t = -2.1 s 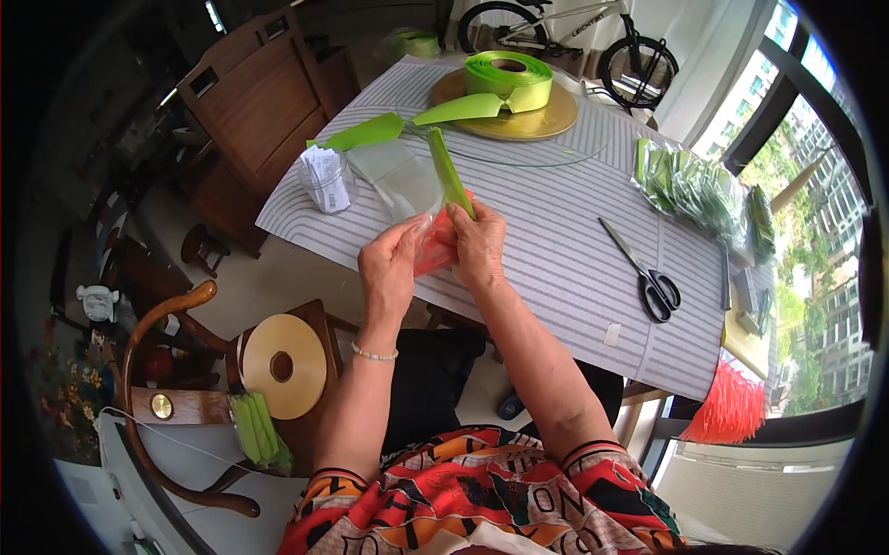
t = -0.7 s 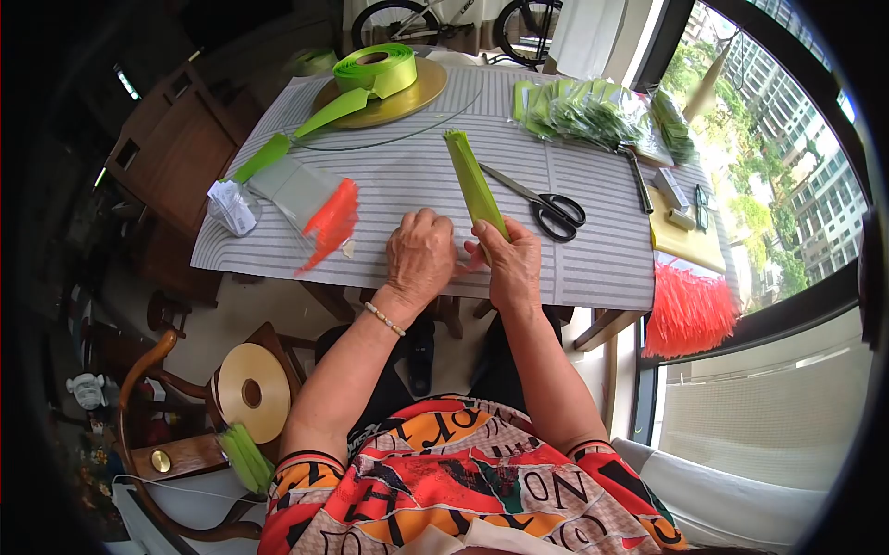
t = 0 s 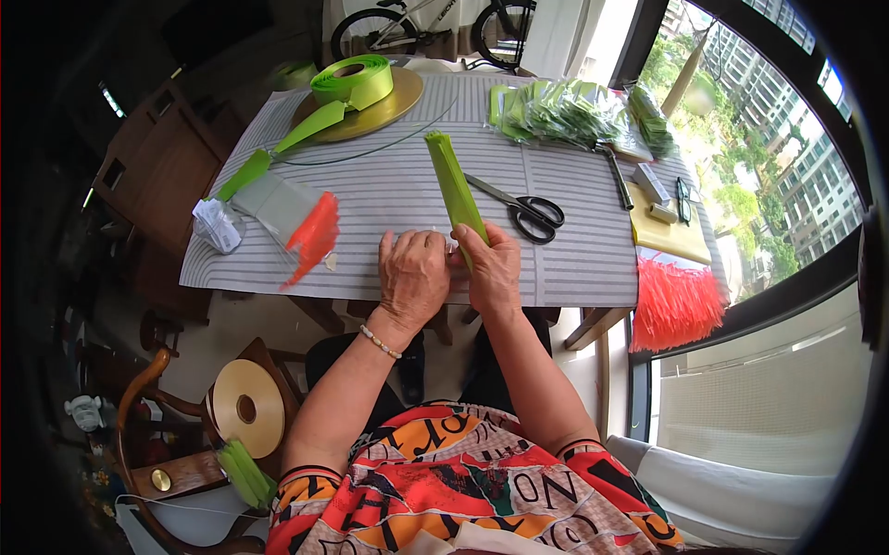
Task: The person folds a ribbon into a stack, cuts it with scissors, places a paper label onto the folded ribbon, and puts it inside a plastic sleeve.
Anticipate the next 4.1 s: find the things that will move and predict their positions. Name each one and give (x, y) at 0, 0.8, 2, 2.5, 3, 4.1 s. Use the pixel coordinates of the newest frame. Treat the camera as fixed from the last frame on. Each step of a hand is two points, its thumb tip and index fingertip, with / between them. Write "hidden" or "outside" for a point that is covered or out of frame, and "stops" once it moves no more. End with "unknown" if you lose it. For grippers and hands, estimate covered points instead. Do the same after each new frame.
folded green ribbon stack with paper label: (456, 191) (498, 277) (465, 270) (443, 274) (424, 267) (428, 302)
clear plastic sleeve: hidden hidden (440, 259) (405, 254) (409, 256) (418, 290)
left hand: (441, 249)/(440, 247) (454, 252)/(445, 257) (456, 273)/(458, 254) (369, 235)/(409, 239) (409, 264)/(438, 254) (426, 288)/(444, 281)
right hand: (457, 227)/(454, 228) (533, 319)/(525, 301) (494, 309)/(485, 288) (484, 317)/(474, 295) (460, 310)/(454, 287) (473, 348)/(454, 314)

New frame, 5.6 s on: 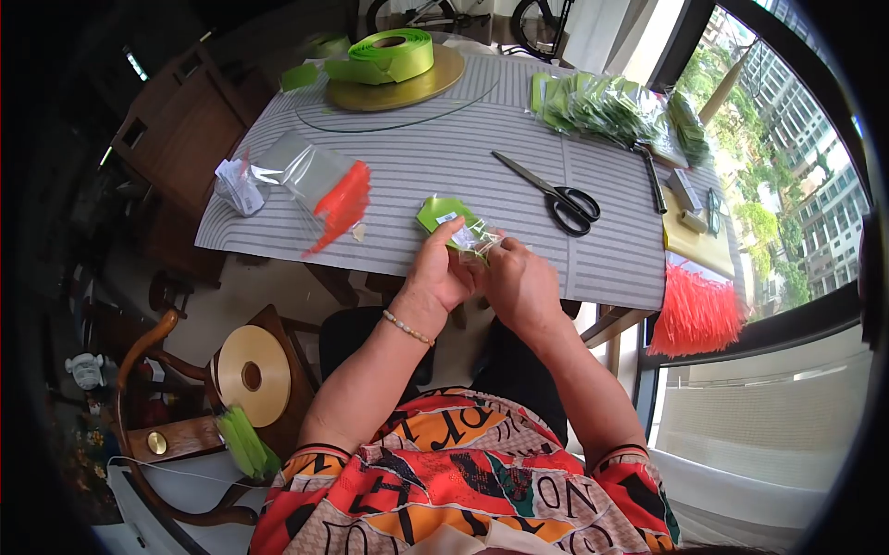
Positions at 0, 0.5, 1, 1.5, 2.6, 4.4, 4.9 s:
folded green ribbon stack with paper label: (456, 229) (452, 201) (462, 212) (462, 217) (449, 189) (457, 171) (457, 171)
clear plastic sleeve: (456, 229) (452, 200) (465, 217) (467, 224) (451, 192) (462, 179) (462, 179)
thin red adhesive backing strip: hidden hidden hidden (504, 292) hidden (470, 250) (471, 244)
left hand: (458, 216)/(489, 225) (435, 228)/(434, 249) (447, 188)/(422, 193) (449, 189)/(425, 194) (445, 164)/(419, 162) (489, 216)/(458, 156) (489, 214)/(458, 156)
right hand: (481, 268)/(490, 257) (483, 236)/(481, 232) (504, 262)/(502, 239) (518, 282)/(518, 261) (443, 279)/(444, 217) (491, 259)/(470, 249) (487, 253)/(477, 246)

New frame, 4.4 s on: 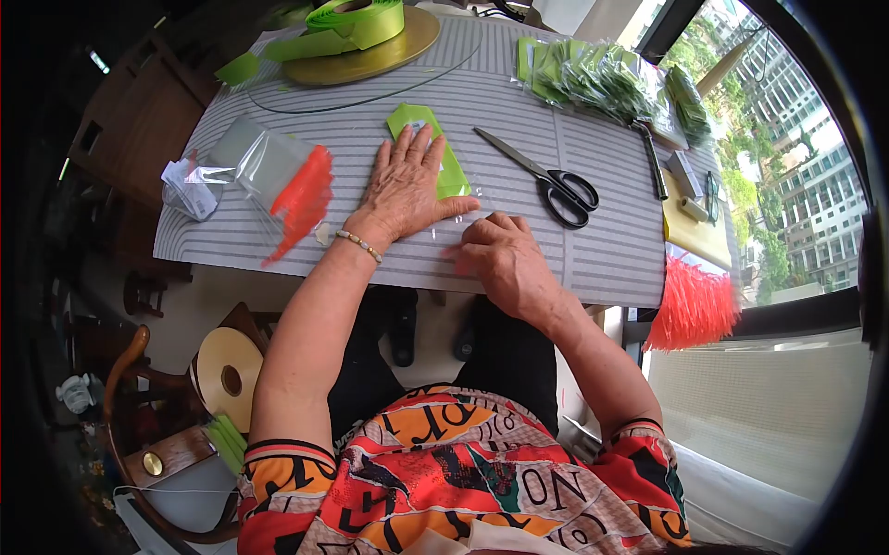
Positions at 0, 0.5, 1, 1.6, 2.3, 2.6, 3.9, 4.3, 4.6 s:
thin red adhesive backing strip: (453, 253) (454, 246) (454, 251) (457, 245) (626, 298) (731, 283) (716, 283) (736, 291) (726, 283)
right hand: (478, 263)/(453, 252) (474, 257)/(462, 249) (458, 252)/(465, 247) (460, 248)/(462, 244) (631, 297)/(631, 297) (735, 270)/(740, 264) (720, 275)/(728, 281) (744, 281)/(743, 284) (731, 272)/(733, 271)

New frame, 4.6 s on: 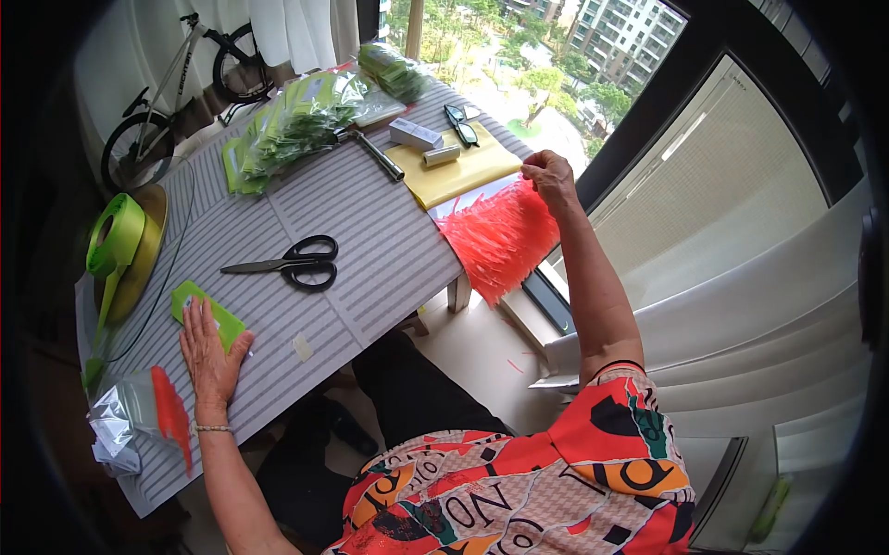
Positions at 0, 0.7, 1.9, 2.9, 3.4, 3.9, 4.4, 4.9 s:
right hand: (523, 168)/(525, 165) (517, 179)/(524, 171) (493, 500)/(451, 530) outside outside outside outside outside

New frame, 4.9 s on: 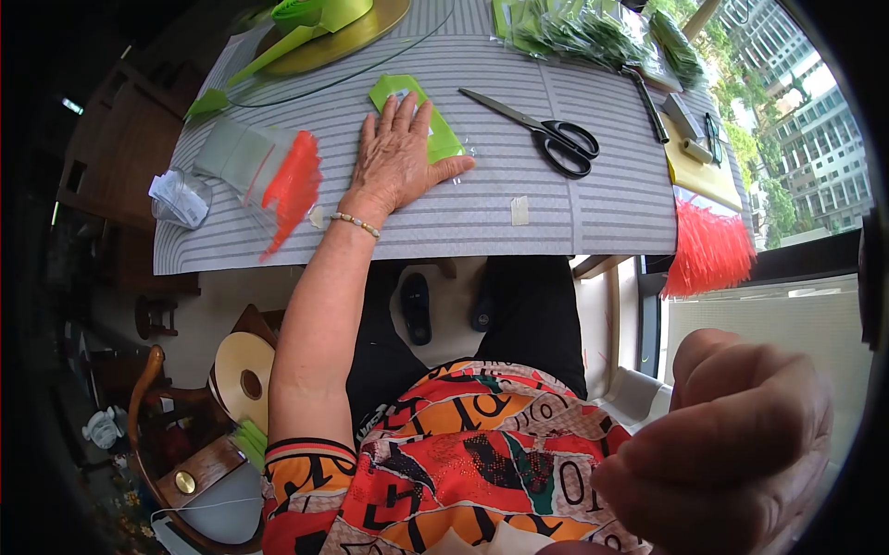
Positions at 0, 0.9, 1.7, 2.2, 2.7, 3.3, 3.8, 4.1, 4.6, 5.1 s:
folded green ribbon stack with paper label: (421, 121) (414, 132) (406, 151) (406, 149) (430, 188) (446, 226) (457, 231) (462, 232) (468, 235) (473, 237)
clear plastic sleeve: (428, 132) (420, 142) (410, 161) (409, 159) (431, 192) (448, 228) (459, 233) (464, 234) (469, 236) (474, 237)
right hand: outside (682, 435)/(714, 390) (485, 279)/(449, 199) (482, 277)/(447, 201) (483, 267)/(477, 252) (486, 311)/(491, 307) (482, 314)/(489, 314) (485, 315)/(492, 315) stops

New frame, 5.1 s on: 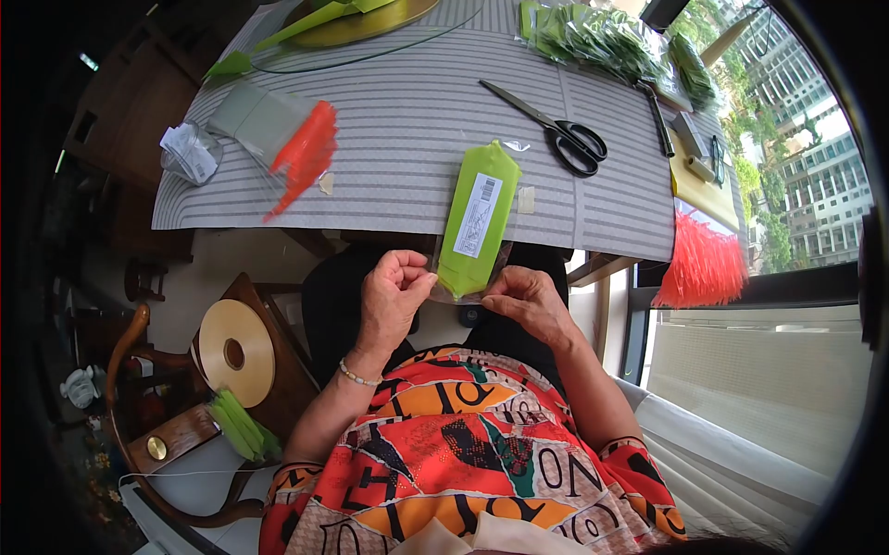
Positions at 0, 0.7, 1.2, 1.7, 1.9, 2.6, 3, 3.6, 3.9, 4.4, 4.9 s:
folded green ribbon stack with paper label: (478, 221) (464, 211) (466, 207) (452, 208) (446, 206) (423, 251) (207, 361) (236, 419) stops
clear plastic sleeve: (479, 221) (466, 211) (467, 209) (453, 210) (448, 207) (425, 253) (207, 361) (236, 419) stops
left hand: (431, 275)/(427, 271) (437, 273)/(437, 275) (434, 269)/(435, 273) (451, 289)/(453, 300) (449, 286)/(450, 298) (417, 305)/(423, 296) (222, 380)/(218, 373) (233, 436)/(232, 435) (231, 416)/(216, 414) (228, 190)/(222, 175) (233, 151)/(232, 145)
right hand: (485, 303)/(493, 303) (505, 278)/(507, 265) (498, 262)/(490, 264) (495, 255)/(480, 262) (487, 273)/(472, 279) (458, 299)/(445, 299) (410, 325)/(401, 310) (403, 350)/(397, 336) (399, 348)/(392, 337) (340, 208)/(322, 188) (250, 43)/(250, 35)

